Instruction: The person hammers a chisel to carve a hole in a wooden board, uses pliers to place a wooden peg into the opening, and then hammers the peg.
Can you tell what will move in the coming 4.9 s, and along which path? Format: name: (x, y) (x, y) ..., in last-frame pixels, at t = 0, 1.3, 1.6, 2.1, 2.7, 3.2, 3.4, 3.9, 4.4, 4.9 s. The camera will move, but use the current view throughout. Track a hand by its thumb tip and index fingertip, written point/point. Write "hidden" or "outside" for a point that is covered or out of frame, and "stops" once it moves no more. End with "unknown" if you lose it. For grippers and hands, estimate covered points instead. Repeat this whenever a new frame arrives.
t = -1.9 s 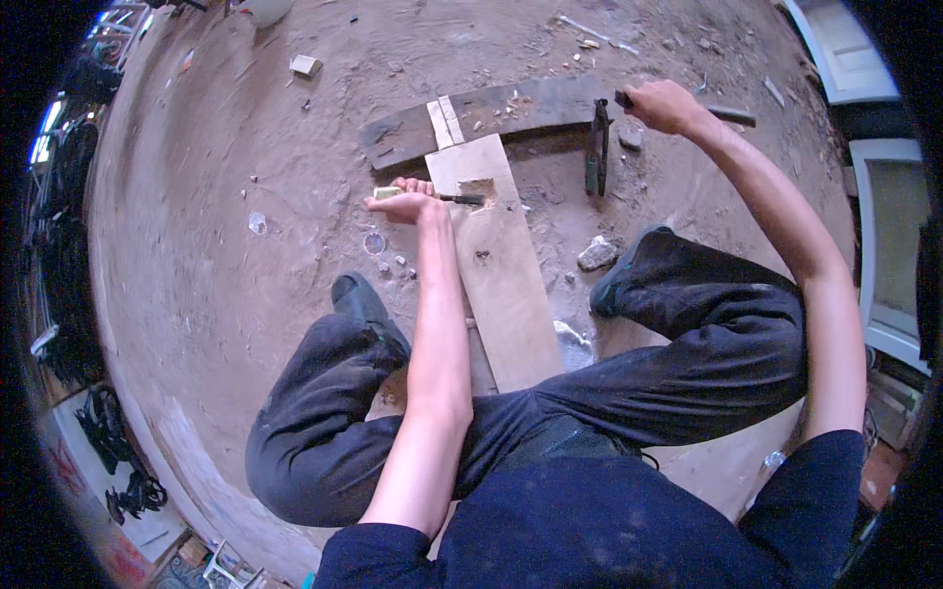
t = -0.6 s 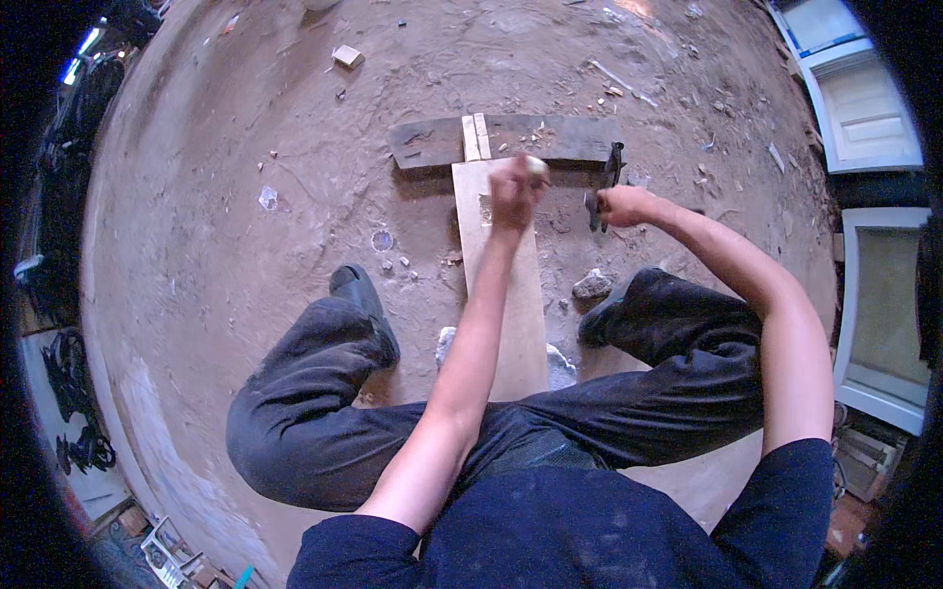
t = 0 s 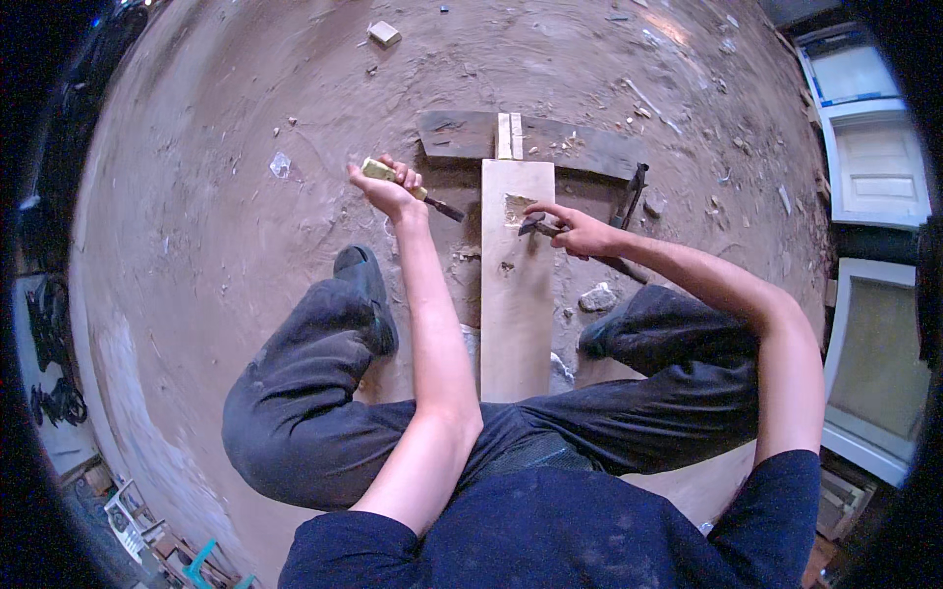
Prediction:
chisel with yellow-green handle: (413, 190) (444, 189) (445, 189) (446, 190) (426, 202) (424, 207) (430, 200) (453, 38) (394, 207) (409, 209)
hammer with dark steel head: (572, 239) (570, 221) (560, 221) (553, 199) (546, 204) (544, 199) (547, 218) (537, 211) (526, 203) (542, 195)
left hand: (347, 168)/(389, 165) (380, 154)/(424, 160) unknown
right hand: (560, 245)/(530, 215) (568, 227)/(551, 185) (549, 222)/(547, 200) (539, 204)/(545, 197) (541, 215)/(541, 201) (538, 213)/(540, 199) (546, 228)/(544, 219) (537, 225)/(534, 210) (531, 217)/(528, 206) (546, 212)/(536, 195)

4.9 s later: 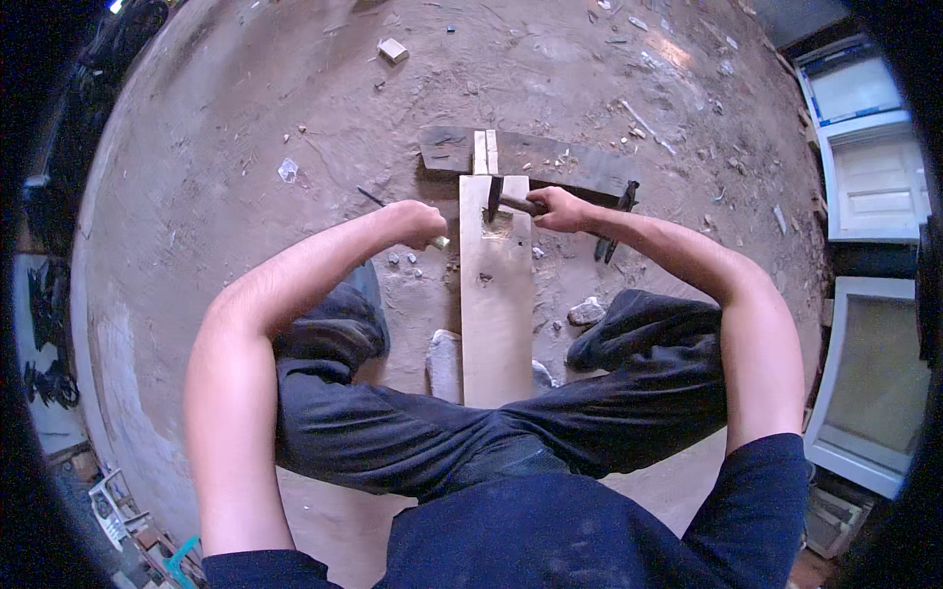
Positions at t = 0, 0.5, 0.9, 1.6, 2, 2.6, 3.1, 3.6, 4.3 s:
left hand: (417, 246)/(425, 241) (434, 236)/(442, 229) (426, 245)/(449, 240) (424, 252)/(437, 245) (427, 252)/(445, 244) (422, 255)/(435, 245) (423, 255)/(437, 246) (429, 249)/(444, 244) (426, 252)/(447, 243)

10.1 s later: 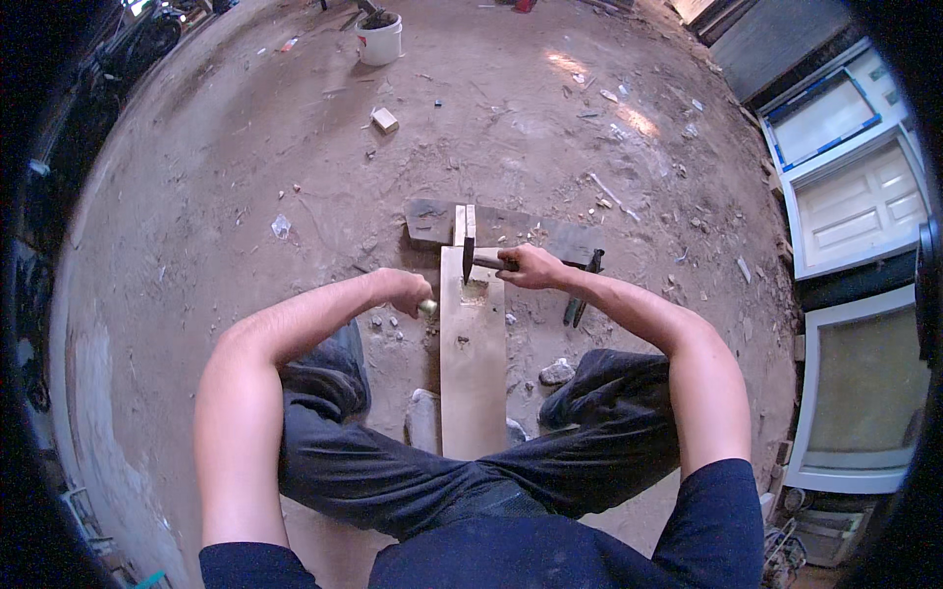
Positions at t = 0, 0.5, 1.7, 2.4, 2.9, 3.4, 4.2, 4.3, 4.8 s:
chisel with yellow-green handle: (413, 299) (419, 272) (423, 253) (447, 265) (459, 291) (465, 306) (476, 282) (493, 314) (471, 355)
hammer with dark steel head: (504, 265) (497, 276) (495, 258) (503, 265) (501, 276) (504, 292) (531, 272) (536, 273) (526, 280)
left hand: (414, 317)/(420, 306) (463, 282)/(463, 270) (464, 259)/(460, 251) (492, 266)/(495, 239) (513, 266)/(508, 264) (510, 277)/(495, 296) (489, 297)/(491, 261) (488, 326)/(504, 289) (482, 360)/(510, 349)
right hand: (502, 277)/(509, 268) (498, 288)/(496, 271) (489, 270)/(491, 265) (500, 230)/(476, 258) (499, 237)/(476, 258) (497, 246)/(481, 276) (511, 230)/(509, 255) (518, 230)/(515, 253) (506, 244)/(509, 265)

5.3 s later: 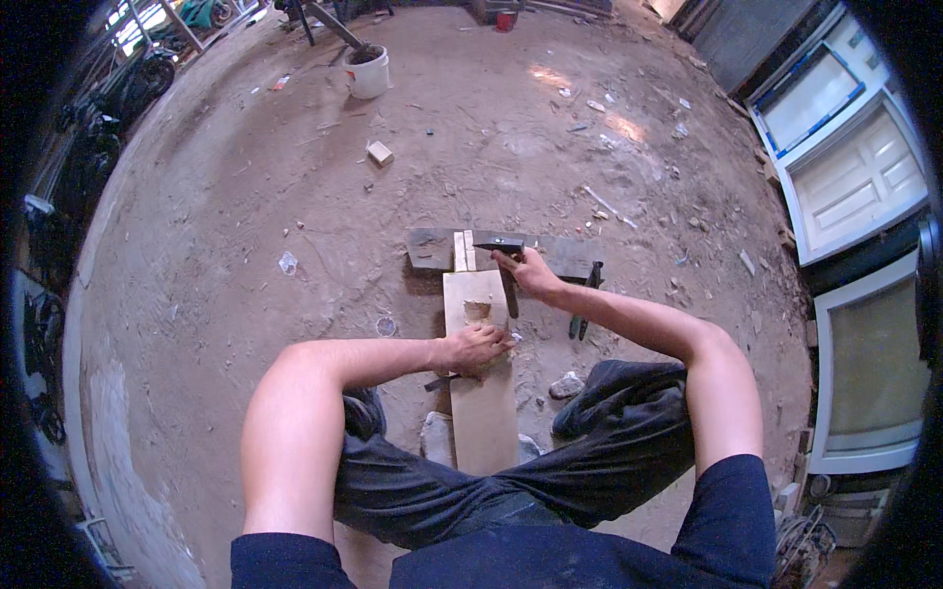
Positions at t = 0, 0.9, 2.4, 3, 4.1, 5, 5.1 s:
hammer with dark steel head: (507, 271) (490, 271) (494, 293) (516, 300) (483, 297) (485, 288) (484, 288)
left hand: (479, 378)/(514, 347) (499, 363)/(512, 346) (508, 297)/(513, 288) (526, 309)/(530, 300) (501, 304)/(501, 300) (503, 295)/(503, 289) (502, 295)/(501, 289)
right hand: (494, 253)/(501, 266) (482, 260)/(488, 264) (576, 328)/(574, 308) (582, 341)/(581, 318) (578, 312)/(583, 300) stops

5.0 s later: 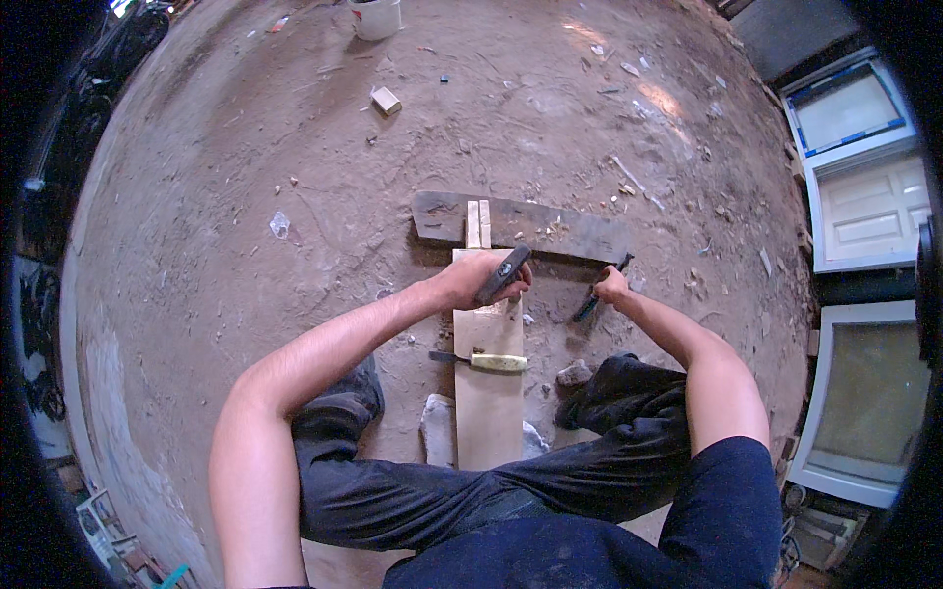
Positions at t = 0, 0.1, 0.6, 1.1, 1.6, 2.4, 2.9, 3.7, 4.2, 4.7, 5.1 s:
hammer with dark steel head: (505, 278) (504, 278) (506, 274) (504, 275) (520, 269) (535, 253) (525, 246) (526, 258) (531, 256) (515, 240) (513, 240)
black pincer pliers with green grips: (604, 287) (601, 287) (604, 290) (598, 267) (610, 280) (606, 252) (612, 233) (600, 231) (604, 221) (594, 241) (570, 264)
left hand: (525, 289)/(525, 280) (524, 288)/(523, 280) (524, 286)/(524, 278) (524, 285)/(523, 278) (526, 282)/(531, 268) (548, 268)/(542, 259) (544, 262)/(536, 255) (545, 266)/(534, 260) (548, 267)/(540, 260) (538, 247)/(530, 251) (533, 246)/(526, 248)
right hand: (594, 290)/(603, 272) (590, 292)/(600, 271) (591, 285)/(604, 278) (594, 267)/(601, 243) (606, 287)/(596, 279) (633, 297)/(640, 270) (624, 287)/(632, 265) (621, 281)/(627, 261) (619, 265)/(636, 253) (602, 294)/(608, 254) (602, 299)/(593, 262)

